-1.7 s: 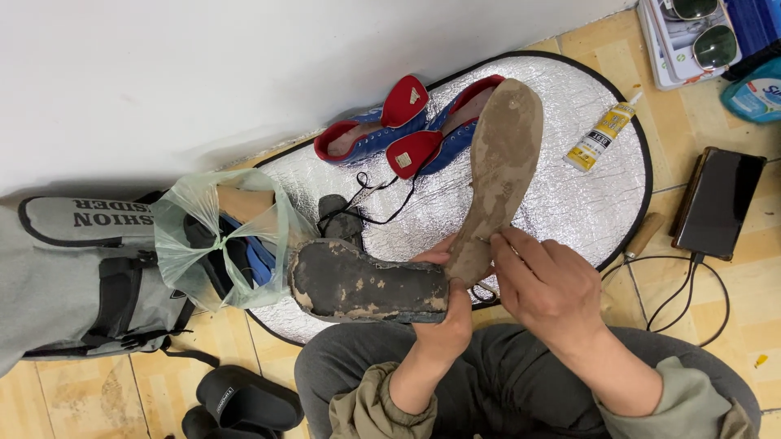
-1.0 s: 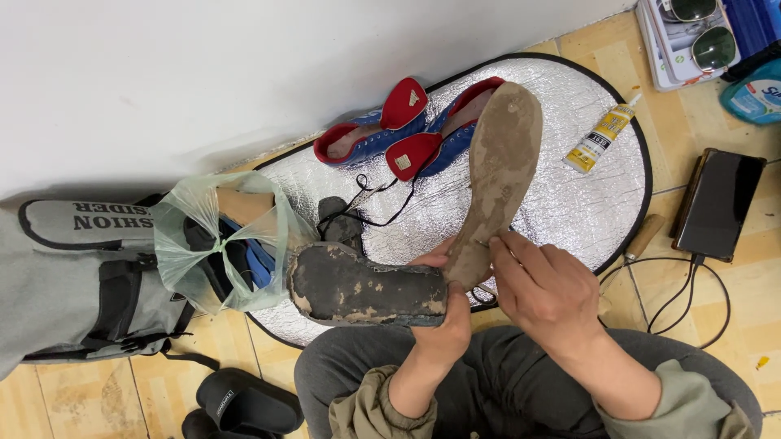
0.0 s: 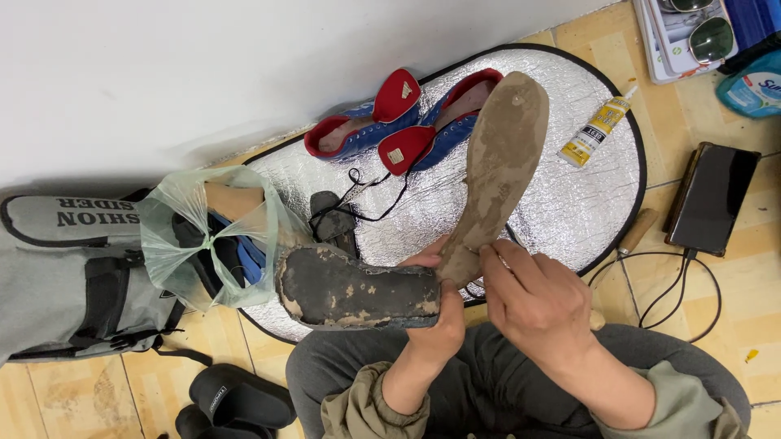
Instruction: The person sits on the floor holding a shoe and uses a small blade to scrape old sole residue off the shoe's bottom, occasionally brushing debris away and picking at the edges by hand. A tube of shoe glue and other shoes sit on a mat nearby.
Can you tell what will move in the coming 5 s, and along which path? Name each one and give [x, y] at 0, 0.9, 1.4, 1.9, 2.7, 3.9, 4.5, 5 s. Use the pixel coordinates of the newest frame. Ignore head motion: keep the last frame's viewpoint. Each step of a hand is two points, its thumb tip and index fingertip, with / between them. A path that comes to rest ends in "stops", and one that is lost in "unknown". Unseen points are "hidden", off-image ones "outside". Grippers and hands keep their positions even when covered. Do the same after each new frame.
worn dark shoe with peeling tan sole: [395, 295] [395, 291] [398, 286] [401, 278] [404, 270] [399, 276] stops
small scraping blade with wooden handle: [500, 261] [511, 247] [510, 244] [512, 240] [507, 247] [513, 250] stops
left hand: [450, 291]/[440, 261] [451, 289]/[439, 264] [455, 284]/[443, 257] [457, 279]/[446, 251] [459, 272]/[449, 242] [456, 276]/[445, 247] [453, 279]/[439, 247] [449, 281]/[440, 248]
right hand: [496, 264]/[487, 247] [503, 248]/[495, 244] [501, 247]/[499, 247] [502, 243]/[503, 247] [503, 248]/[497, 254] [504, 248]/[500, 256] [498, 260]/[493, 257] [504, 254]/[499, 251]

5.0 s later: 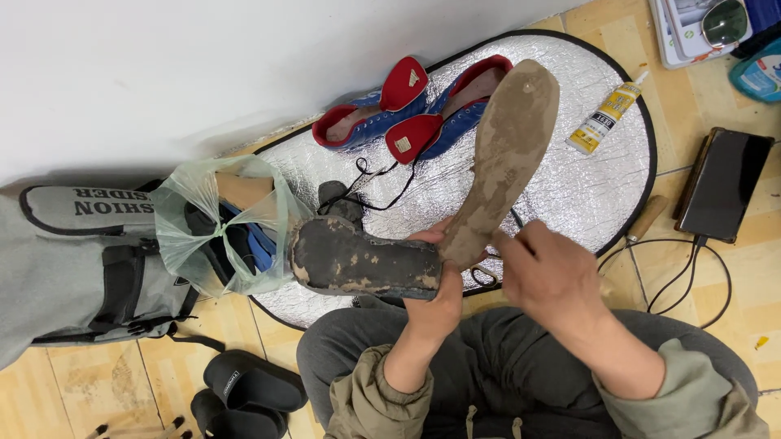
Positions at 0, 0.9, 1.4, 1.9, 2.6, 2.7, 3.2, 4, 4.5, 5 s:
worn dark shoe with peeling tan sole: [398, 263] [383, 248] [387, 250] [396, 246] [402, 249] [402, 250] [405, 250] [404, 254] stops
small scraping blade with wooden handle: [515, 243] [493, 252] [500, 254] [519, 234] [514, 246] [512, 247] [505, 248] [498, 255] stops
left hand: [452, 271]/[443, 238] [434, 270]/[432, 233] [443, 270]/[440, 238] [450, 268]/[448, 235] [456, 266]/[456, 233] [458, 266]/[453, 235] [458, 266]/[458, 231] [461, 267]/[459, 238] stops
right hand: [507, 244]/[502, 241] [489, 250]/[491, 255] [494, 245]/[506, 261] [510, 226]/[501, 232] [507, 240]/[498, 243] [503, 245]/[492, 245] [501, 246]/[483, 241] [495, 251]/[476, 251] stops

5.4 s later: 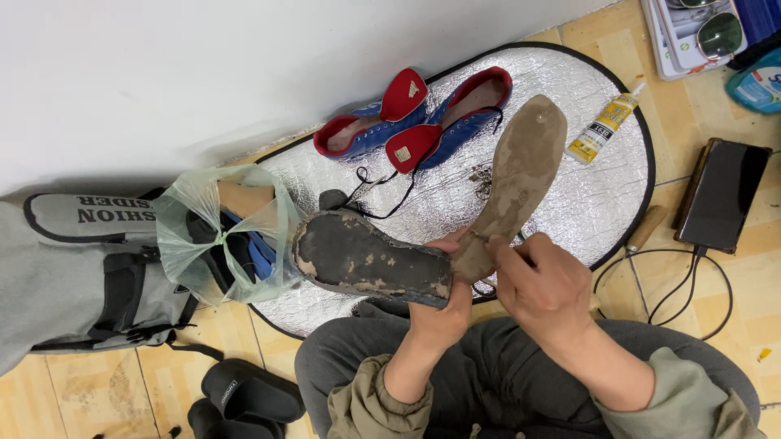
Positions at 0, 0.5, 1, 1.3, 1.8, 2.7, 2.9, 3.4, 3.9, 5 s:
small scraping blade with wooden handle: [515, 251] [517, 252] [512, 257] [501, 261] [503, 263] [502, 263] [511, 257] [507, 261] stops
right hand: [510, 247]/[496, 250] [508, 245]/[497, 254] [507, 248]/[495, 258] [501, 258]/[484, 260] [498, 258]/[484, 259] [499, 260]/[479, 258] [504, 252]/[492, 257] [497, 260]/[483, 253] stops

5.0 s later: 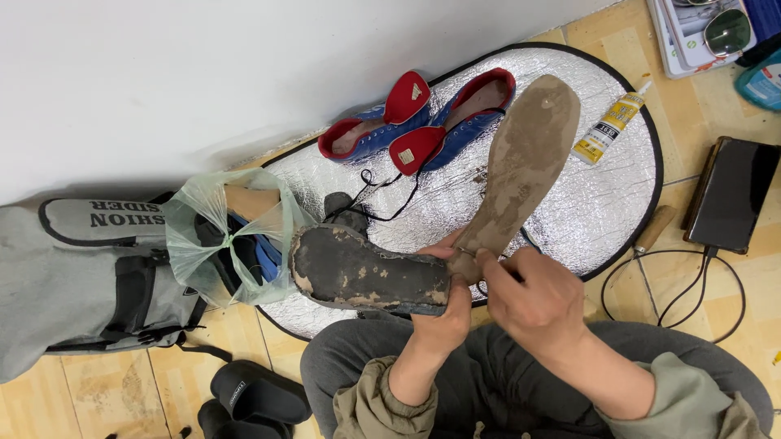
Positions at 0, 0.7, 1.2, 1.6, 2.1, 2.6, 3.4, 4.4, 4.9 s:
right hand: [496, 260]/[485, 263] [489, 267]/[480, 256] [499, 262]/[482, 264] [508, 257]/[497, 256] [501, 269]/[487, 267] [498, 276]/[474, 268] [492, 267]/[482, 261] [496, 275]/[474, 271] [485, 272]/[478, 264]

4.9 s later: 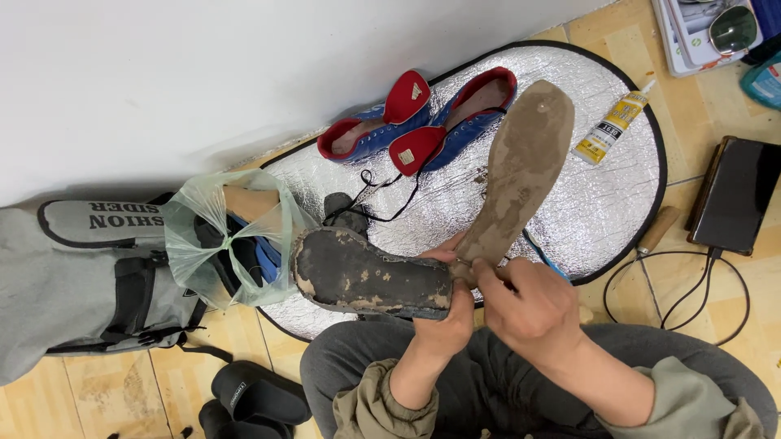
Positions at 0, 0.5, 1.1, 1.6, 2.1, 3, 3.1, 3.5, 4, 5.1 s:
small scraping blade with wooden handle: [497, 273] [498, 273] [499, 271] [498, 274] [498, 272] [503, 267] [518, 252] [499, 271] [502, 268] [518, 250]
left hand: [463, 284]/[455, 255] [463, 286]/[453, 258] [463, 286]/[453, 258] [464, 286]/[454, 254] [464, 284]/[456, 256] [461, 290]/[451, 258] [461, 287]/[451, 259] [462, 290]/[452, 259] [489, 280]/[469, 252] [487, 278]/[472, 256]
right hand: [488, 270]/[480, 262] [498, 271]/[479, 268] [498, 269]/[479, 268] [496, 273]/[475, 269] [496, 272]/[475, 269] [502, 267]/[483, 266] [512, 250]/[498, 246] [502, 272]/[475, 267] [507, 265]/[479, 264] [515, 247]/[498, 245]

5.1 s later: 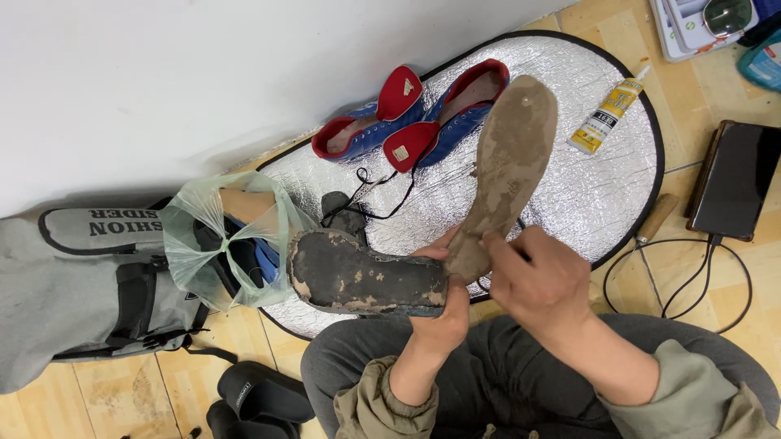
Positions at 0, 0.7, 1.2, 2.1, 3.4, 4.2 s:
worn dark shoe with peeling tan sole: [402, 280] [401, 281] [401, 282] [405, 279] [388, 402] outside
small scraping blade with wooden handle: [511, 246] [492, 272] [495, 274] [503, 265] [508, 411] outside
left hand: [480, 275]/[465, 253] [459, 286]/[447, 256] [460, 285]/[450, 259] [458, 291]/[454, 259] [478, 411]/[457, 383] outside/[446, 432]
right hand: [508, 243]/[491, 242] [494, 270]/[467, 269] [491, 270]/[470, 271] [505, 265]/[480, 259] [506, 407]/[480, 402] outside

